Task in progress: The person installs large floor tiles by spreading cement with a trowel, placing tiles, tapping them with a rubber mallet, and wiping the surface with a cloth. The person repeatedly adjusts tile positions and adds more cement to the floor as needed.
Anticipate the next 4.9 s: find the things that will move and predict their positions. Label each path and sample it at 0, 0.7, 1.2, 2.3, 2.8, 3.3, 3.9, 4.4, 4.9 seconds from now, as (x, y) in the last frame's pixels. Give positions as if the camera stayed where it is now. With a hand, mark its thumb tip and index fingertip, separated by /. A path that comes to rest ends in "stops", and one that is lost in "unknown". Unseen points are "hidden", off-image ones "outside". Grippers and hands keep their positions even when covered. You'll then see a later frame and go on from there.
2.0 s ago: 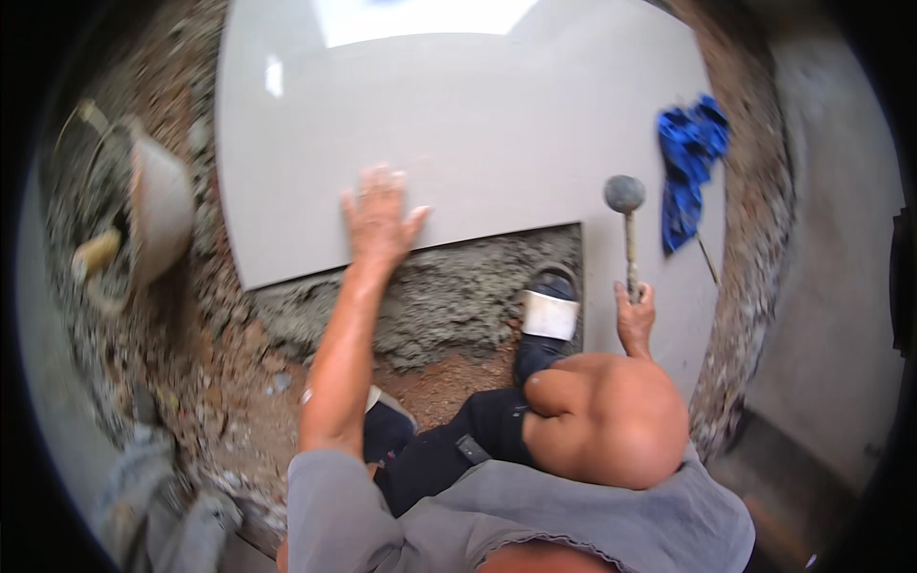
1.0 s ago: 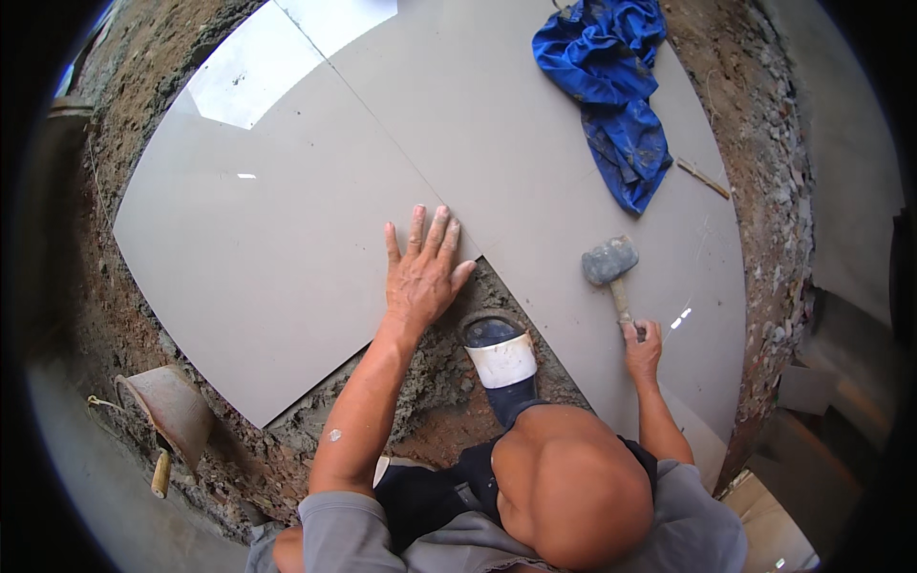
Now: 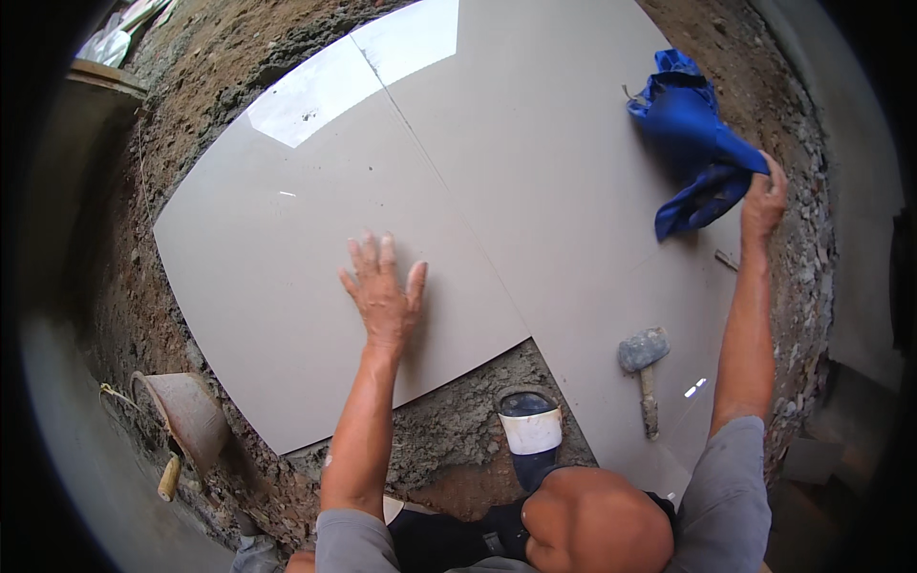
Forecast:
rubber mallet with wooden handle: (646, 372) (646, 372) (646, 372) (646, 372) (646, 372) (646, 372) (646, 372) (644, 360) (509, 414)
blue cloth: (691, 143) (546, 167) (466, 99) (464, 55) (478, 45) (485, 87) (619, 223) (645, 227) (645, 227)
left hand: (420, 266)/(384, 237) (320, 204)/(280, 187) (328, 208)/(287, 188) (331, 206)/(290, 186) unknown
right hand: (762, 166)/(763, 150) (527, 294)/(503, 272) (421, 157)/(411, 132) (398, 88)/(395, 83) (382, 60)/(383, 61) (442, 158)/(432, 149) (629, 297)/(635, 287) (636, 396)/(650, 380) (540, 431)/(547, 410)

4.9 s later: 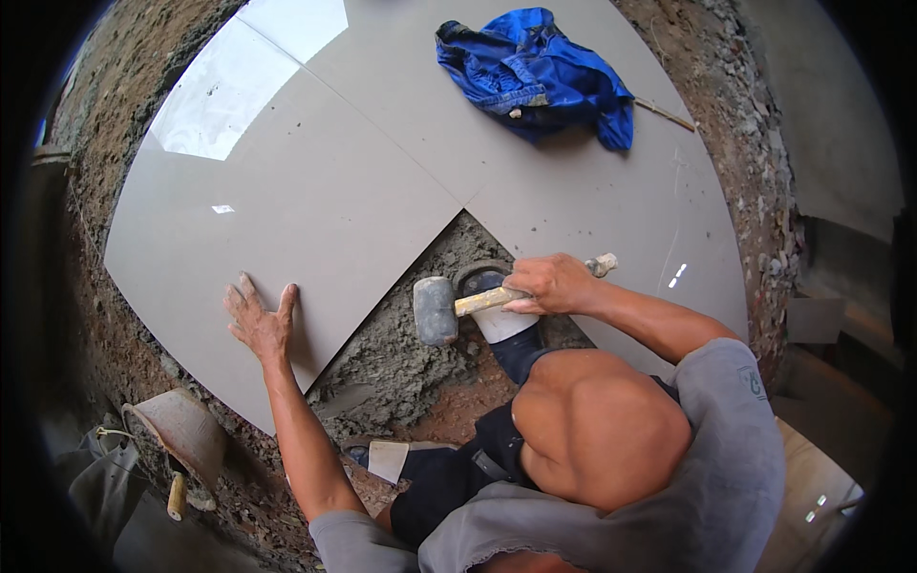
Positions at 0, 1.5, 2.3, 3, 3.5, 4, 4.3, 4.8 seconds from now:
rubber mallet with wooden handle: (473, 302) (236, 150) (412, 73) (484, 86) (503, 104) stops
cement trowel with wooden handle: (178, 493) (178, 493) (178, 493) (178, 493) (178, 493) (181, 501) (162, 533) (195, 488)
left hand: (290, 289)/(240, 279) (285, 232)/(228, 223) (294, 221)/(235, 207) (294, 383)/(259, 350) (306, 477)/(297, 472) (295, 490)/(294, 478) (296, 478)/(297, 468) (308, 478)/(307, 468)
right hand: (510, 310)/(510, 287) (279, 158)/(269, 137) (446, 104)/(457, 82) (506, 117)/(522, 105) (146, 487)/(113, 477) (180, 498)/(170, 483) (176, 530)/(154, 511) (241, 487)/(218, 470)

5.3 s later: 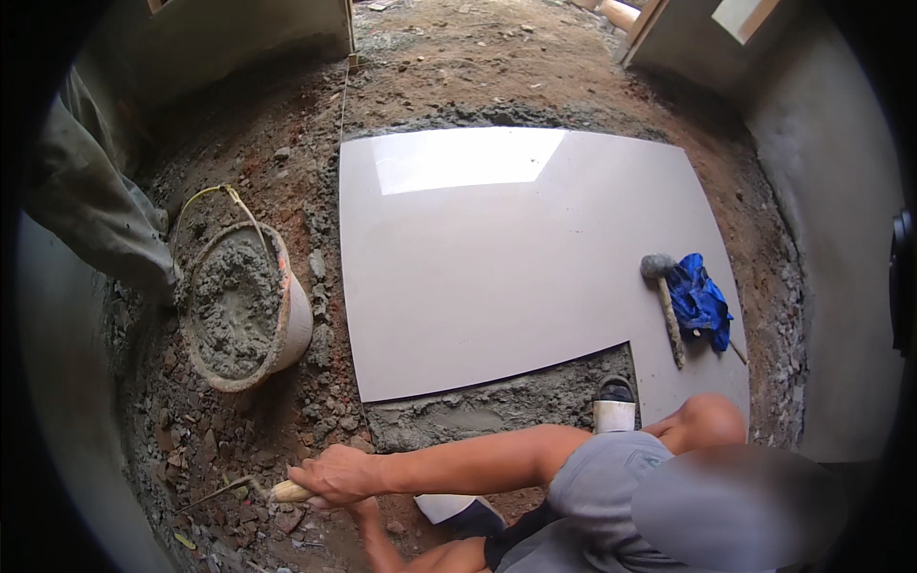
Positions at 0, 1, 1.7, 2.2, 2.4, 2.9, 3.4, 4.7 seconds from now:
cement trowel with wooden handle: (251, 487) (453, 61) (374, 113) (489, 93) (462, 82) (354, 127) (438, 118) (550, 107)
left hand: (351, 473)/(341, 468) (353, 285)/(317, 267) (360, 288)/(321, 264) (361, 293)/(320, 268) (360, 293)/(319, 268) (360, 295)/(317, 270) (357, 298)/(310, 271) (336, 303)/(292, 276)
right hand: (315, 502)/(307, 477) (473, 92)/(486, 85) (396, 107)/(411, 97) (509, 88)/(524, 79) (487, 81)/(508, 76) (371, 144)/(393, 143) (462, 138)/(482, 138) (562, 132)/(579, 137)

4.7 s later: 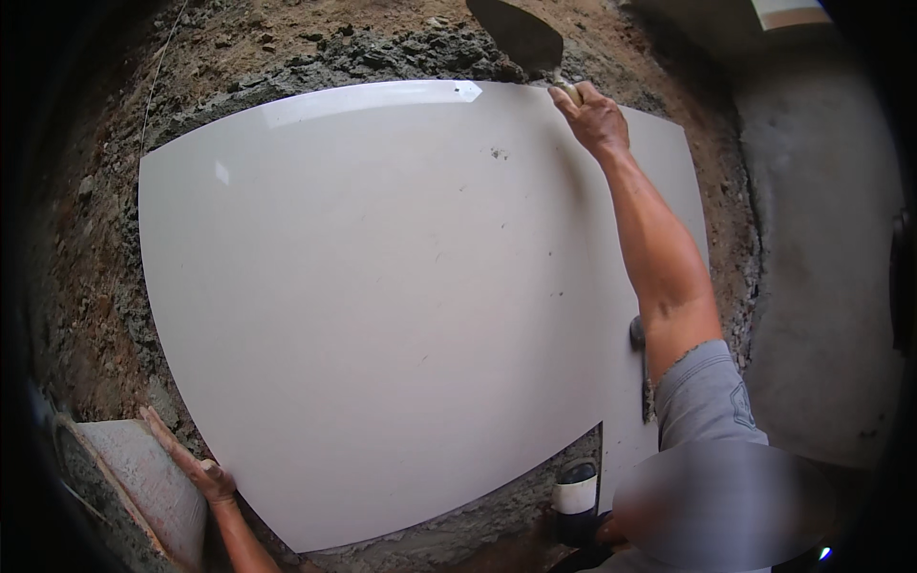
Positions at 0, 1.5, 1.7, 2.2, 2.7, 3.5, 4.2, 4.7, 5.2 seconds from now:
cement trowel with wooden handle: (532, 46) (376, 28) (386, 31) outside hidden outside outside outside hidden
left hand: (210, 466)/(144, 417) (231, 453)/(164, 408) (229, 450)/(162, 404) (211, 441)/(163, 398) (273, 561)/(242, 530) outside outside outside outside
right hand: (548, 93)/(570, 102) (395, 58)/(443, 65) (409, 53)/(451, 60) (537, 42)/(562, 78) outside outside outside outside outside

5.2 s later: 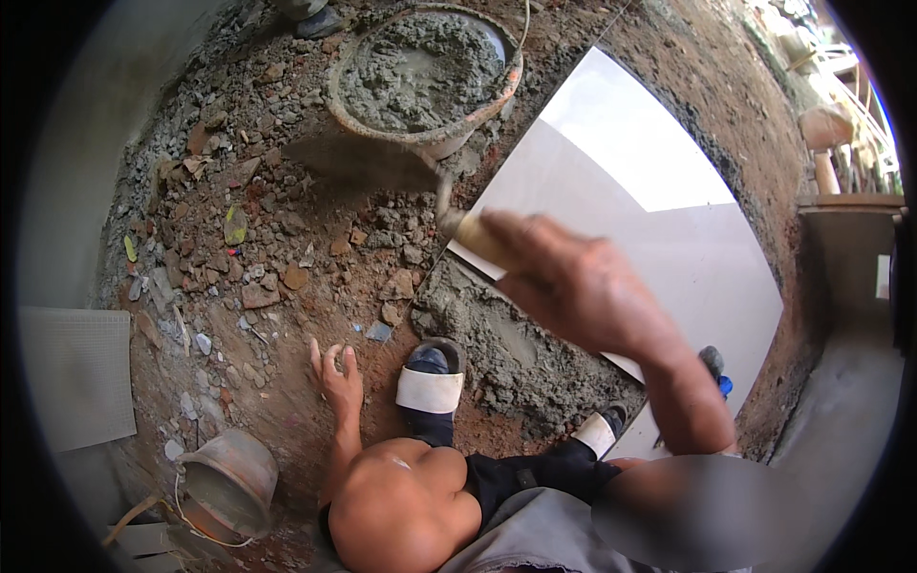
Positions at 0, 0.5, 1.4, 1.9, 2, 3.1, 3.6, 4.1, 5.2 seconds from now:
rubber mallet with wooden handle: (711, 364) (711, 364) (711, 364) (709, 386) (709, 390) (629, 405) (621, 390) (622, 387) (703, 366)
cement trowel with wooden handle: (401, 175) (434, 104) (442, 93) stops
left hand: (349, 351)/(338, 346) (338, 345)/(329, 341) (482, 251)/(499, 229) (597, 291)/(604, 236) (600, 296)/(604, 238) (564, 227)/(525, 172) (546, 217)/(509, 167) (544, 222)/(511, 171) (557, 238)/(528, 184)
right hand: (519, 284)/(497, 220) (473, 101)/(468, 100) (679, 421)/(677, 423) (678, 400)/(682, 405) (675, 408)/(678, 414) (601, 415)/(616, 414) (596, 405)/(610, 400) (599, 403)/(612, 402) (680, 384)/(679, 393)

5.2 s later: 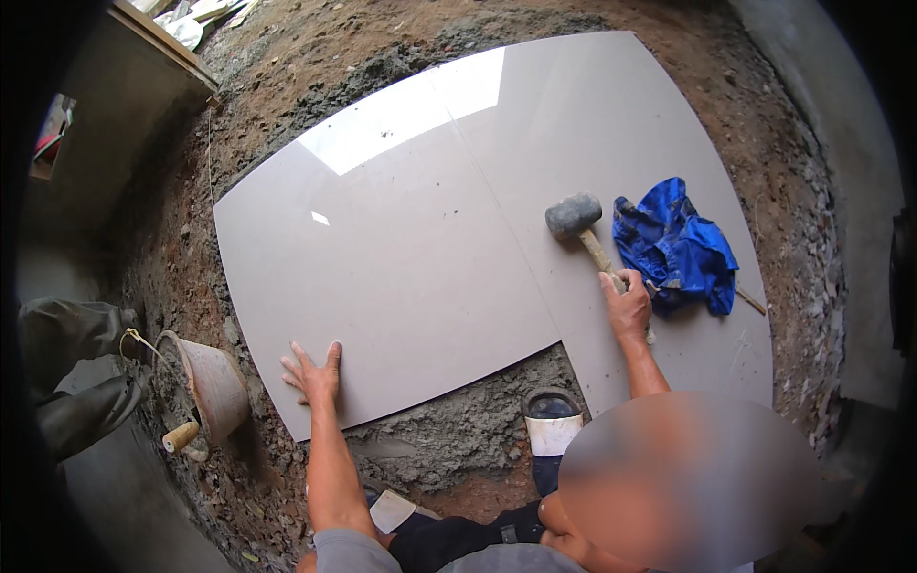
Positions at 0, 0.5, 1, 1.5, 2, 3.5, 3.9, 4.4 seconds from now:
left hand: (340, 346)/(290, 344) (270, 417)/(264, 408) unknown
right hand: (603, 275)/(619, 278) (617, 279)/(631, 273) (768, 509)/(777, 503) outside unknown

